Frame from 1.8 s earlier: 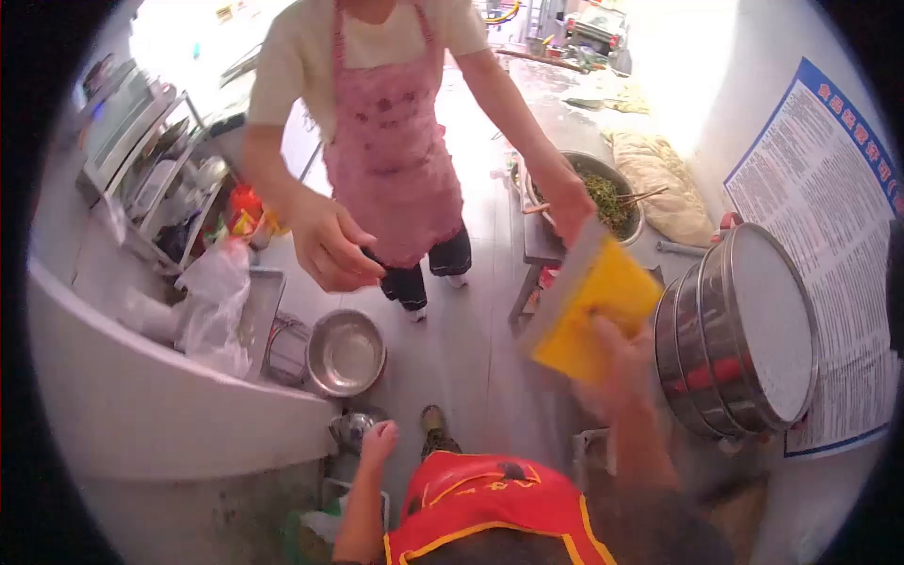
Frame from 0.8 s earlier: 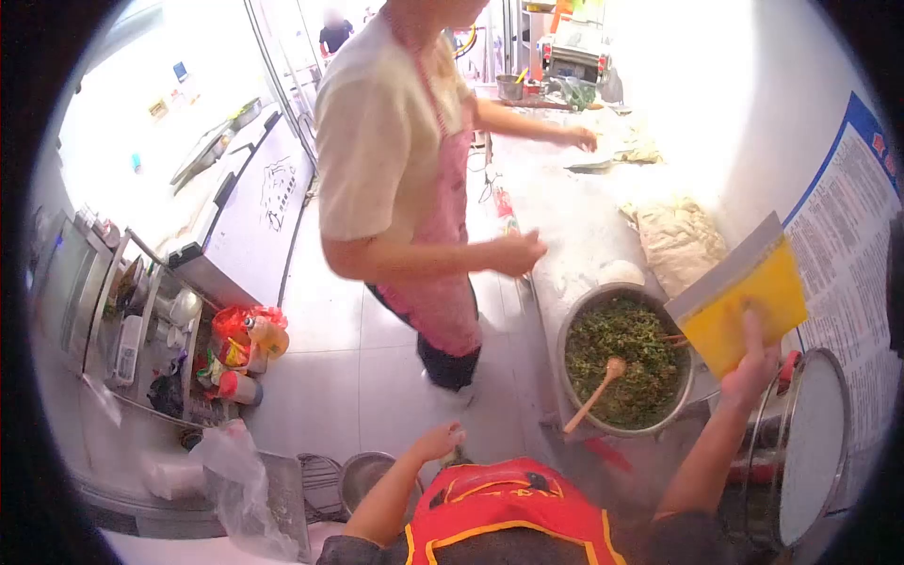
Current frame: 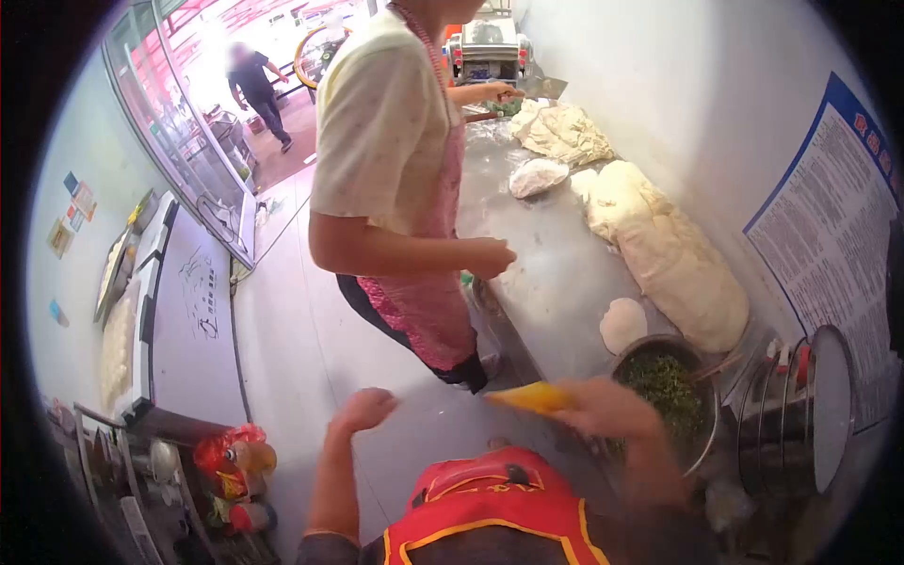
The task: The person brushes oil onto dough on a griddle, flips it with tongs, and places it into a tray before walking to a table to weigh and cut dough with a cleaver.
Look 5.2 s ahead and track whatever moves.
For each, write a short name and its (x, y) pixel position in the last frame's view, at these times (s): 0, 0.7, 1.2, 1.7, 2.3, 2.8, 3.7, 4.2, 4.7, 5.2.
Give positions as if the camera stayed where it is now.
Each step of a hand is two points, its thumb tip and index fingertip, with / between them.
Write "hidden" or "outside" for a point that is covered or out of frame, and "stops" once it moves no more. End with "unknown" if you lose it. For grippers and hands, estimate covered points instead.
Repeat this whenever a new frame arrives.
yellow dough scraper: (534, 398) (431, 356) (463, 390) (431, 390) (325, 344) (341, 207) (444, 122) (465, 139) (511, 135) (447, 139)
cleaver with wooden handle: (538, 88) (538, 88) (530, 191) (365, 277) (225, 230) (287, 134) (458, 104) (473, 103) (466, 101) (459, 96)
left hand: (396, 404)/(388, 403) (350, 322)/(375, 296) (516, 192)/(515, 190) (412, 313)/(419, 313) (249, 270)/(246, 270) (300, 176)/(292, 180) (448, 154)/(456, 161) (455, 156)/(453, 162) (445, 151)/(442, 157) (449, 147)/(445, 155)
right hand: (557, 416)/(550, 398) (432, 370)/(446, 369) (457, 413)/(476, 409) (426, 405)/(443, 403) (321, 354)/(330, 351) (338, 207)/(347, 207) (440, 129)/(449, 120) (461, 141)/(467, 139) (507, 136)/(513, 135) (445, 144)/(452, 137)

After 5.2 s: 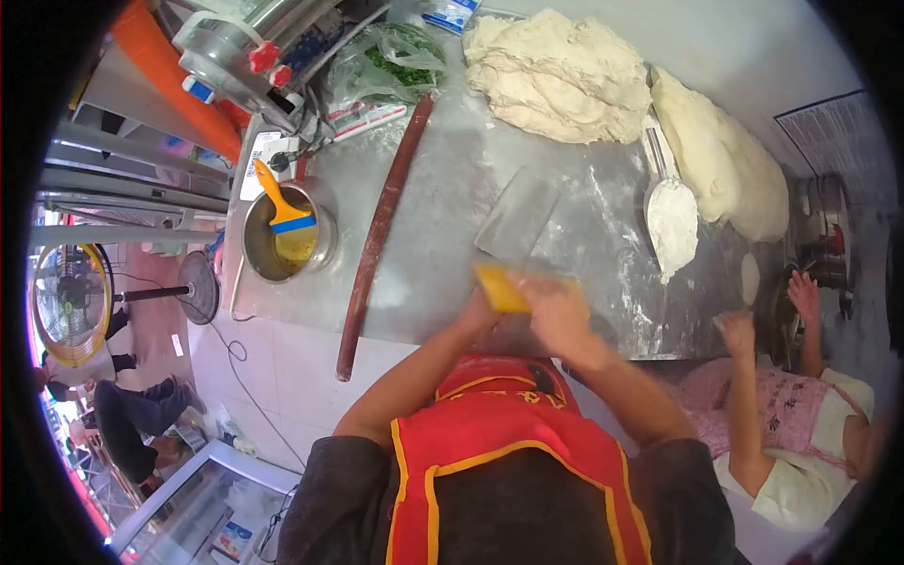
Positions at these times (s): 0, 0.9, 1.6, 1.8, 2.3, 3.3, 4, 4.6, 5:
yellow dough scraper: (520, 290) (529, 236) (530, 222) (582, 154) (528, 233) (534, 231) (538, 131) (547, 153) (548, 135)
cleaver with wooden handle: (516, 219) (519, 173) (501, 160) (531, 185) (534, 207) (521, 185) (505, 199) (512, 195) (502, 196)
left hand: (518, 287)/(515, 298) (530, 259)/(527, 261) (521, 262)/(512, 261) (514, 261)/(503, 265) (525, 267)/(519, 275) (509, 270)/(502, 266) (501, 268)/(486, 267) (504, 262)/(491, 262) (487, 262)/(483, 265)
right hand: (540, 308)/(519, 276) (557, 262)/(535, 224) (559, 221)/(542, 199) (604, 174)/(588, 145) (532, 236)/(519, 218) (542, 239)/(530, 217) (548, 137)/(543, 130) (555, 158)/(552, 155) (562, 147)/(559, 141)

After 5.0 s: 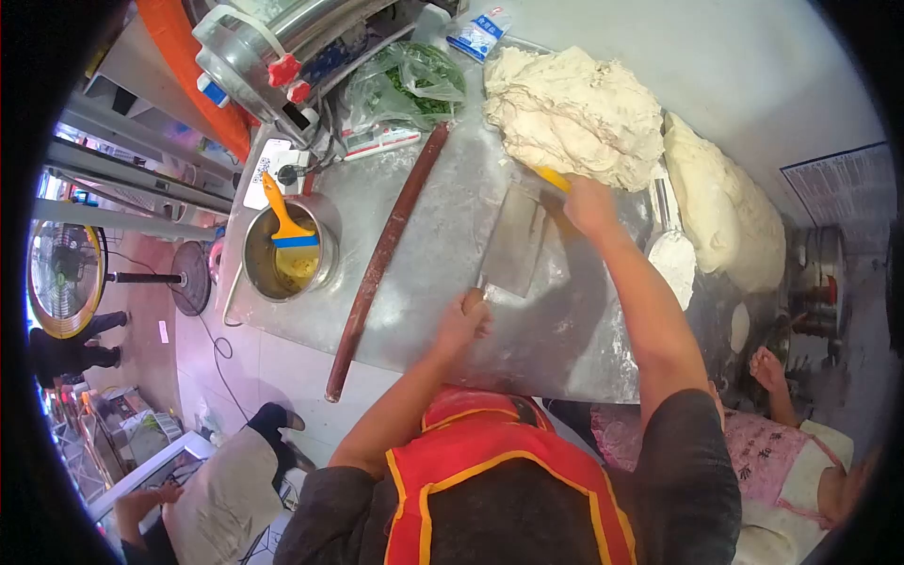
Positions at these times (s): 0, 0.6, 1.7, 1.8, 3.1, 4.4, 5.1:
yellow dough scraper: (559, 181) (596, 177) (543, 230) (518, 244) (690, 348) hidden hidden
cleaver with wooden handle: (510, 243) (493, 196) (501, 156) (496, 153) (574, 304) stops
left hand: (486, 303)/(482, 304) (457, 278)/(443, 267) (503, 259)/(492, 252) (498, 252)/(487, 245) (451, 374)/(447, 355) (258, 505)/(260, 505) (93, 400)/(95, 399)
right hand: (573, 194)/(570, 188) (603, 193)/(604, 186) (543, 264)/(541, 242) (538, 269)/(535, 246) (697, 317)/(711, 316) (109, 399)/(108, 399) (104, 342)/(105, 339)

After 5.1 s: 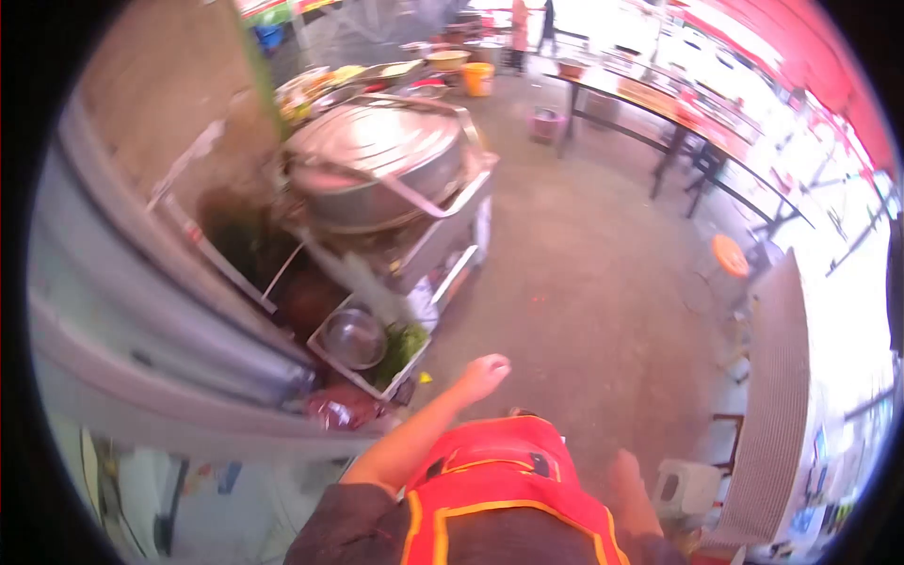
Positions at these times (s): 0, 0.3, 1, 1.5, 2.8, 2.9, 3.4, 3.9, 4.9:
steel oil pot: hidden hidden hidden hidden hidden hidden outside (415, 402) (383, 312)
orange brush with blue band: hidden hidden hidden hidden hidden hidden outside (405, 381) (363, 308)
round metal griddle lid: (379, 162) (379, 162) (379, 162) (379, 162) (379, 162) (379, 162) (379, 162) (379, 162) (363, 113)
left hand: (506, 369)/(504, 364) (547, 358)/(545, 363) outside unknown
right hand: (608, 461)/(610, 454) (600, 427)/(606, 414) outside outside unknown

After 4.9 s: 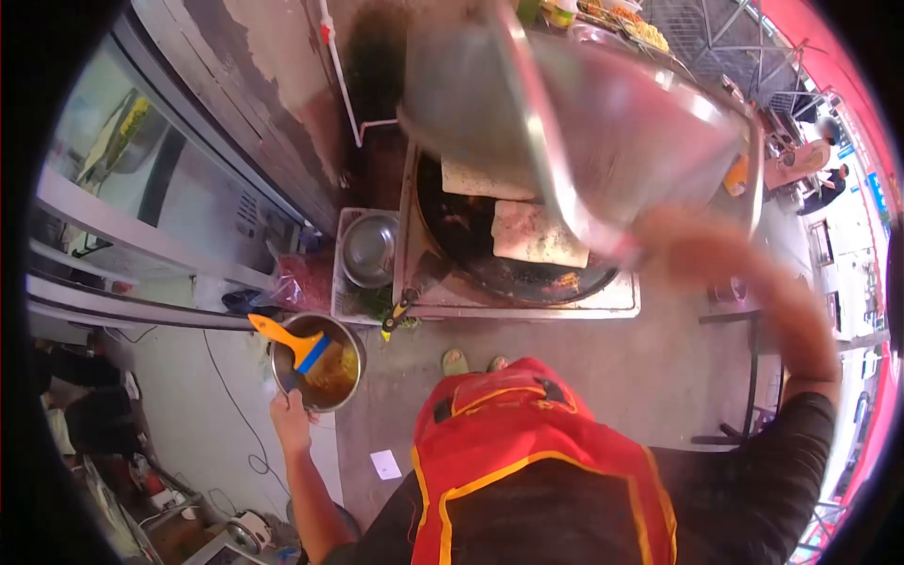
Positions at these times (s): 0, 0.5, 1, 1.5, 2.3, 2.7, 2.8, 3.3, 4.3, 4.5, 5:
steel oil pot: (316, 363) (385, 295) (478, 213) (496, 209) (477, 206) (418, 209) (413, 210) (397, 211) (343, 252) (343, 250) (335, 257)
orange brush with blue band: (301, 346) (375, 266) (480, 171) (496, 165) (565, 171) (601, 208) (604, 186) (516, 146) (496, 104) (588, 136) (429, 136)
round metal griddle lid: (572, 120) (579, 57) (582, 14) (593, 26) stops

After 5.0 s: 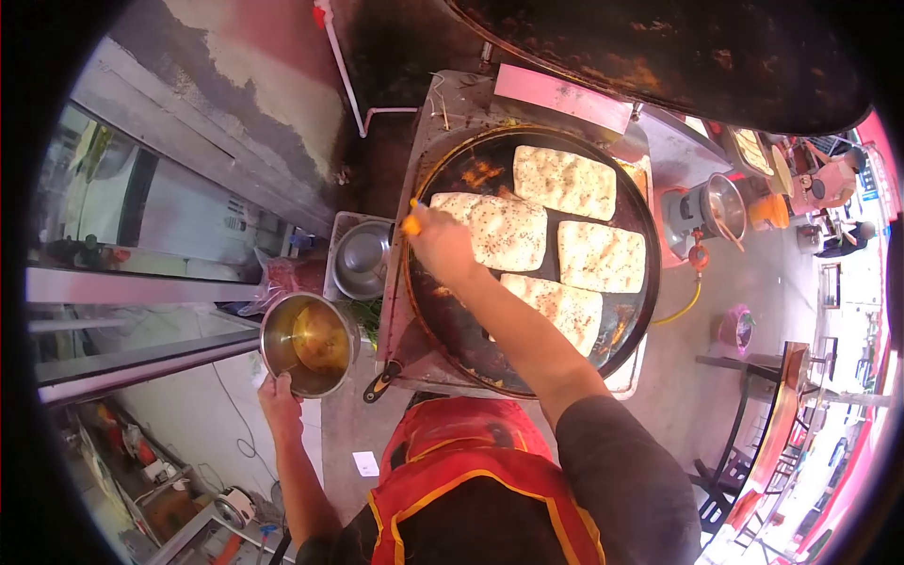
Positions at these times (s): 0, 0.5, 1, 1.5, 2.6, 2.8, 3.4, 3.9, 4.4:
steel oil pot: (309, 345) (306, 342) (313, 337) (327, 326) (324, 323) (317, 329) (310, 321) (422, 310) (576, 336)
orange brush with blue band: (418, 220) (505, 248) (633, 277) (574, 226) (630, 344) (562, 307) (619, 353) (520, 352) (598, 311)
left hand: (283, 372)/(293, 372) (281, 369)/(289, 371) (287, 363)/(294, 363) (301, 353)/(305, 348) (293, 345)/(297, 346) (286, 348)/(291, 349) (276, 342)/(282, 342) (372, 318)/(374, 319) (549, 378)/(547, 368)
right hand: (425, 224)/(426, 212) (506, 254)/(511, 241) (644, 270)/(639, 273) (578, 237)/(579, 225) (634, 333)/(631, 334) (564, 314)/(569, 306) (608, 356)/(610, 351) (530, 359)/(526, 350) (750, 327)/(751, 308)

